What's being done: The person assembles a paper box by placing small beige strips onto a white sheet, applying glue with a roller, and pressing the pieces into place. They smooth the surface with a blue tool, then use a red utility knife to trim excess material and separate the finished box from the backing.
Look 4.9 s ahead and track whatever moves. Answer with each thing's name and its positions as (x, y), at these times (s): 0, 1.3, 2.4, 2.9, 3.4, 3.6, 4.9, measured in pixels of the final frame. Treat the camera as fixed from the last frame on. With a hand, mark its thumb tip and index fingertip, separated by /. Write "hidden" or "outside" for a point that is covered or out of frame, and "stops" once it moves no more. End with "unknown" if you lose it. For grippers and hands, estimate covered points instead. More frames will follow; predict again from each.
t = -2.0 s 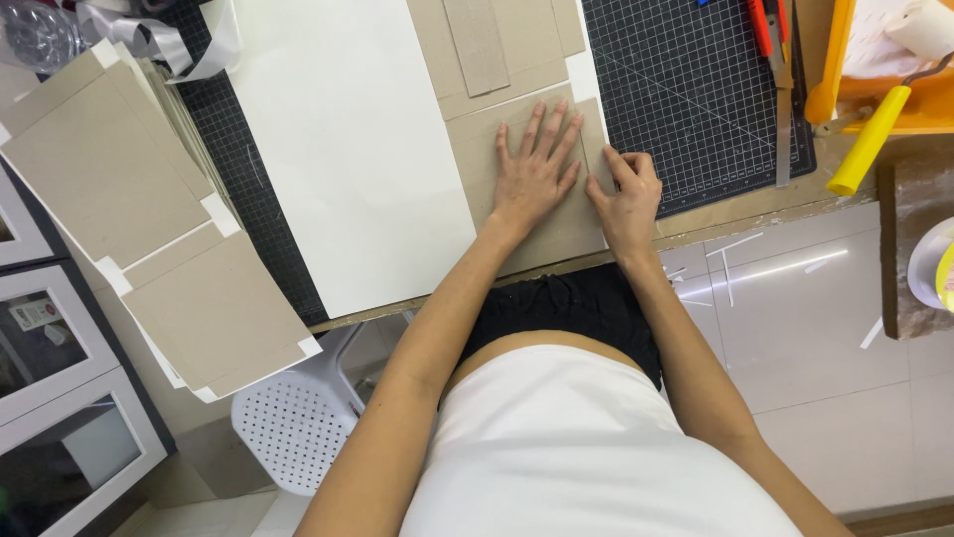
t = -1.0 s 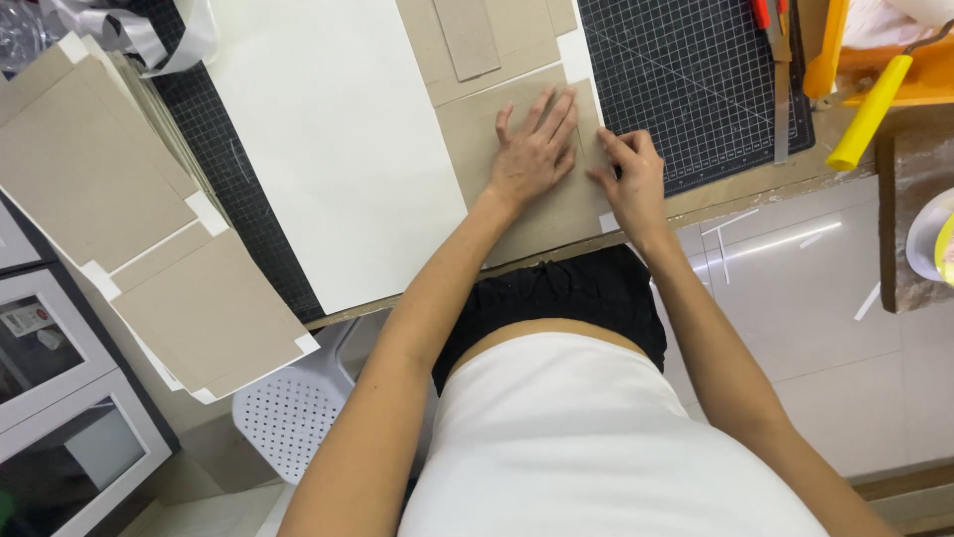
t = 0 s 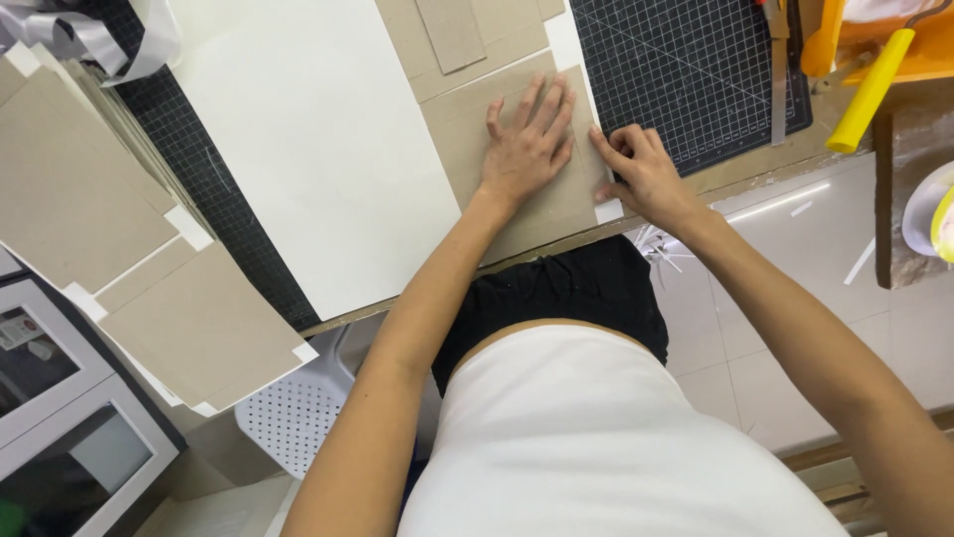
beige cardboard strip: (453, 24) (453, 24) outside outside (389, 29) (341, 20) (370, 12)
beige cardboard strip: (587, 134) (566, 141) stops
left hand: (573, 136)/(572, 90) (570, 137)/(571, 108) (424, 75)/(431, 45) (445, 73)/(468, 59) (395, 84)/(399, 70) (365, 80)/(331, 61) (388, 66)/(352, 37)
right hand: (593, 190)/(588, 131) (588, 187)/(566, 150) (466, 2)/outside (458, 31)/outside (395, 40)/(389, 5) outside outside

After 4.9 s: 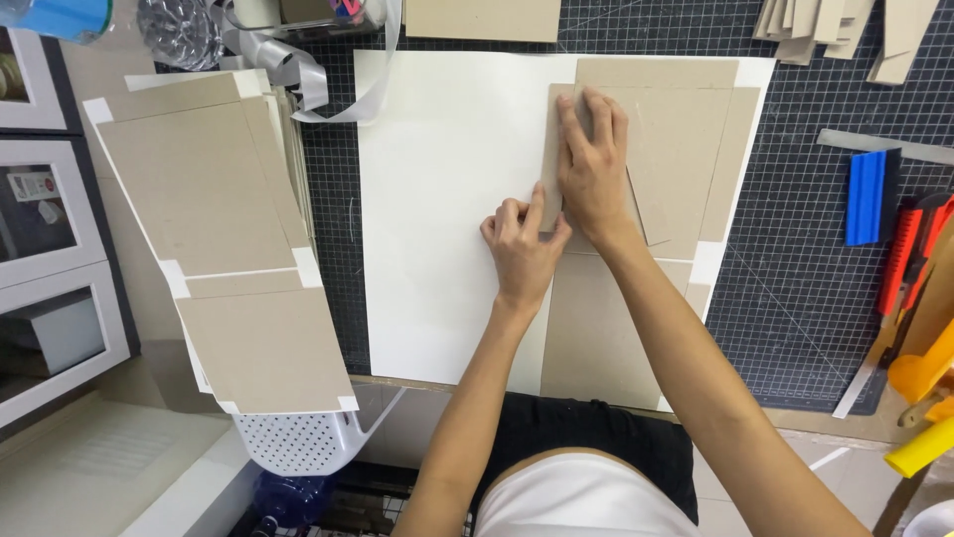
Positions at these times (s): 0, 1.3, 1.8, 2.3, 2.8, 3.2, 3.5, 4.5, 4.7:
left hand: (554, 217)/(541, 188) (548, 221)/(546, 189) (551, 225)/(549, 191) (552, 223)/(551, 191) (544, 190)/(540, 176) (549, 182)/(553, 106) (549, 182)/(555, 108) (549, 176)/(556, 100) (543, 175)/(552, 107)
right hand: (571, 124)/(563, 96) (552, 190)/(575, 87) (549, 194)/(574, 86) (553, 192)/(572, 94) (565, 180)/(573, 108) (554, 181)/(571, 117) (553, 185)/(571, 107) (567, 231)/(558, 170) (575, 201)/(574, 193)

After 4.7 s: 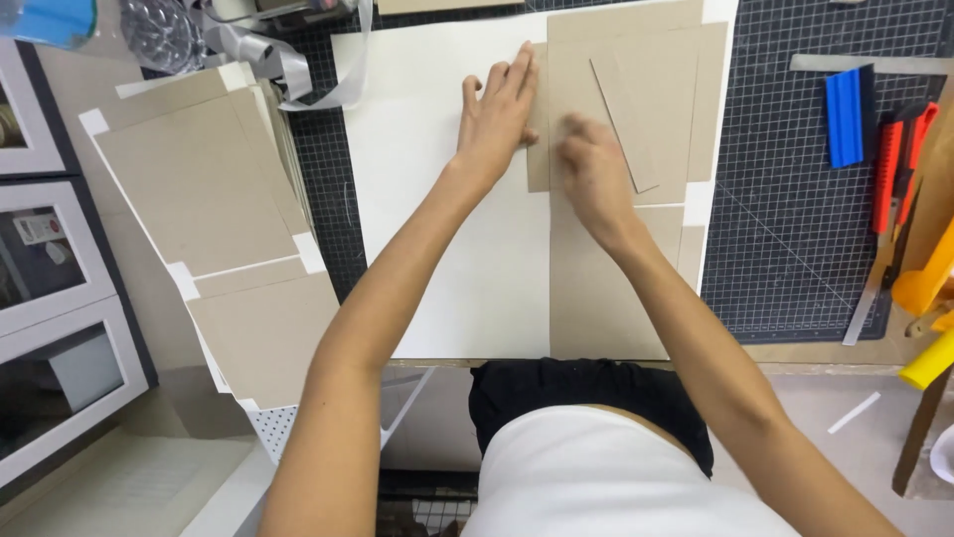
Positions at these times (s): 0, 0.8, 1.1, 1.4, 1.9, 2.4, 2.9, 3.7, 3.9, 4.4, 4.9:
beige cardboard strip: (625, 124) (566, 256) (535, 278) (537, 280) (542, 281) (544, 279) (544, 280) (543, 284) stops
left hand: (528, 134)/(529, 62) (590, 318)/(565, 283) (543, 326)/(521, 308) (541, 323)/(522, 307) (553, 319)/(532, 300) (555, 317)/(533, 296) (555, 318)/(533, 297) (547, 337)/(537, 301) (550, 342)/(537, 301) (542, 252)/(541, 243) (545, 251)/(547, 245)
right hand: (562, 150)/(560, 141) (571, 282)/(587, 244) (566, 288)/(568, 268) (562, 269)/(554, 254) (550, 272)/(544, 252) (548, 271)/(544, 250) (548, 272)/(545, 248) (548, 273)/(548, 250) stops

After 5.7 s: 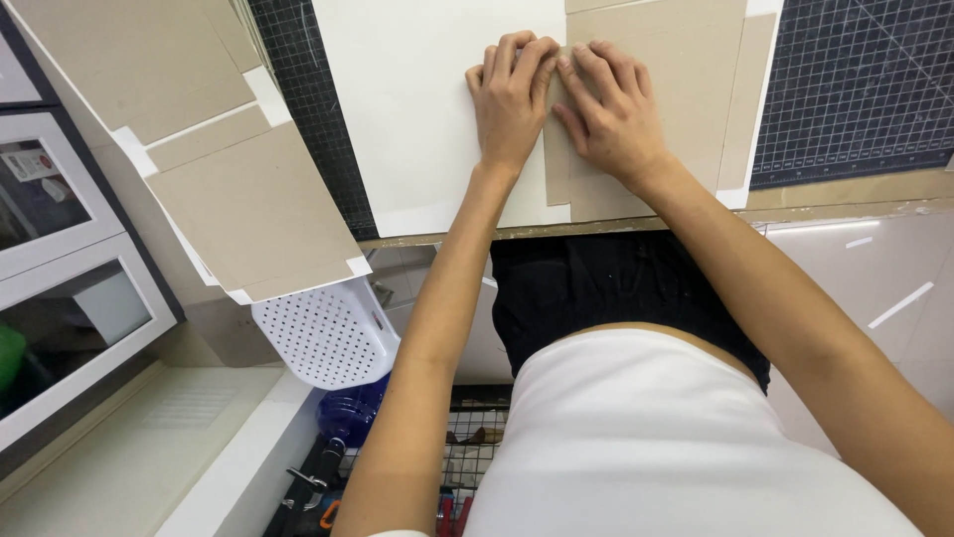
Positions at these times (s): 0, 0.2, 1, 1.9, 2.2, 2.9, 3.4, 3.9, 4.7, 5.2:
large white sheet with beige panels: (546, 19) (546, 19) (546, 19) (546, 19) (546, 19) (546, 19) (546, 19) outside (545, 12) (684, 265)
left hand: (555, 58)/(556, 53) (553, 73)/(545, 36) (576, 212)/(552, 98) (616, 107)/(582, 47) (658, 85)/(622, 7) (646, 38)/outside outside outside (501, 237)/(515, 190) (480, 422)/(476, 437)
right hand: (554, 101)/(564, 63) (554, 98)/(563, 61) (558, 91)/(563, 58) (693, 64)/(727, 8) (656, 104)/(703, 30) (695, 29)/outside outside outside (794, 195)/(769, 164) outside

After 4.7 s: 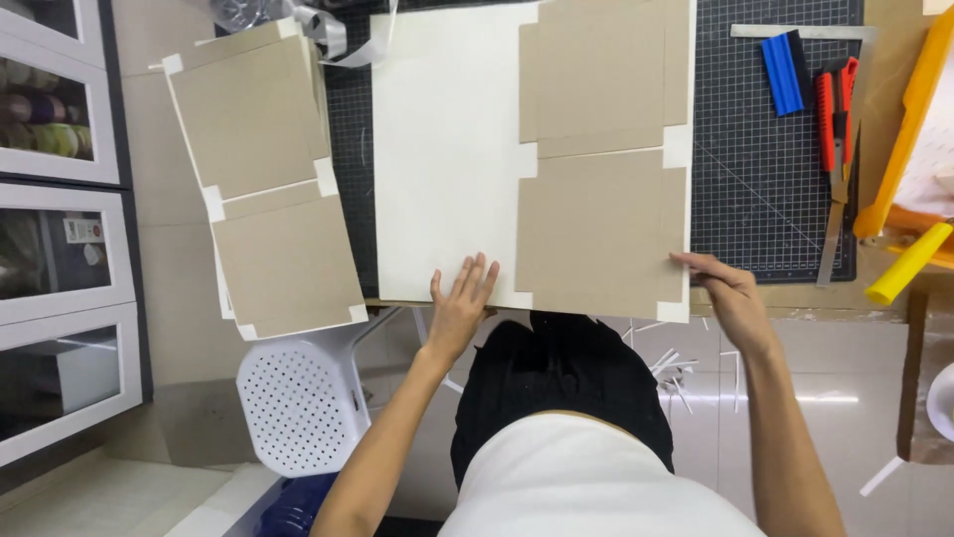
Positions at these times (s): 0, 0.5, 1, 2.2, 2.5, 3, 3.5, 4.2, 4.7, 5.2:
large white sheet with beige panels: (529, 155) (605, 301) (561, 247) (534, 184) (534, 184) (534, 184) (534, 184) (534, 184) (532, 195) (526, 196)
blue plastic squeegee: (786, 73) (786, 73) hidden outside (642, 86) (634, 84) (635, 93) outside (480, 86) (496, 144)
left hand: (483, 309)/(497, 265) (445, 386)/(441, 390) (372, 163)/(376, 139) (602, 81)/(571, 48) (595, 75)/(584, 54) (597, 80)/(585, 54) (597, 84)/(590, 59) (555, 115)/(558, 85) (472, 148)/(451, 116) (463, 139)/(434, 121)
right hand: (700, 279)/(678, 254) (930, 336)/(888, 303) outside (609, 0)/outside (658, 84)/(637, 74) (649, 84)/(630, 72) (647, 101)/(632, 86) outside (496, 91)/(473, 70) (506, 148)/(490, 134)

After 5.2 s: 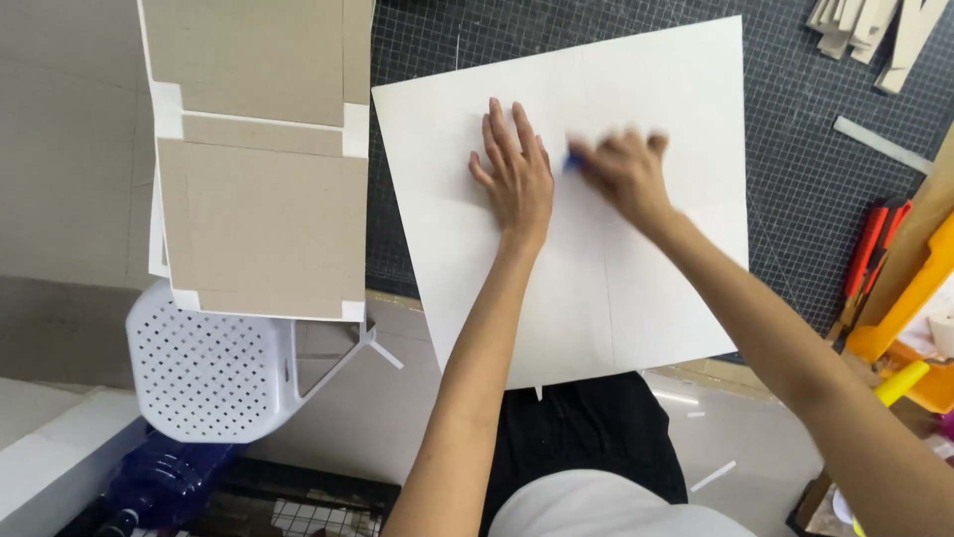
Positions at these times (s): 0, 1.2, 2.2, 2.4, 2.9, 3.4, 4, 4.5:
large white sheet with beige panels: (569, 216) (569, 216) (590, 205) (598, 207) (606, 167) (642, 176) stops
blue plastic squeegee: (577, 158) (579, 92) (688, 138) (717, 129) (752, 188) (764, 189) (754, 276) (780, 239)
left hand: (537, 137)/(515, 104) (540, 142)/(528, 107) (566, 168)/(583, 147) (660, 220)/(661, 184) (610, 188)/(598, 146) (722, 272)/(739, 243) (715, 270)/(731, 245) (725, 268)/(735, 248)
right hand: (581, 164)/(570, 142) (582, 106)/(575, 65) (678, 142)/(688, 112) (725, 124)/(718, 109) (749, 195)/(758, 165) (760, 192)/(770, 167) (757, 277)/(754, 260) (786, 239)/(785, 226)

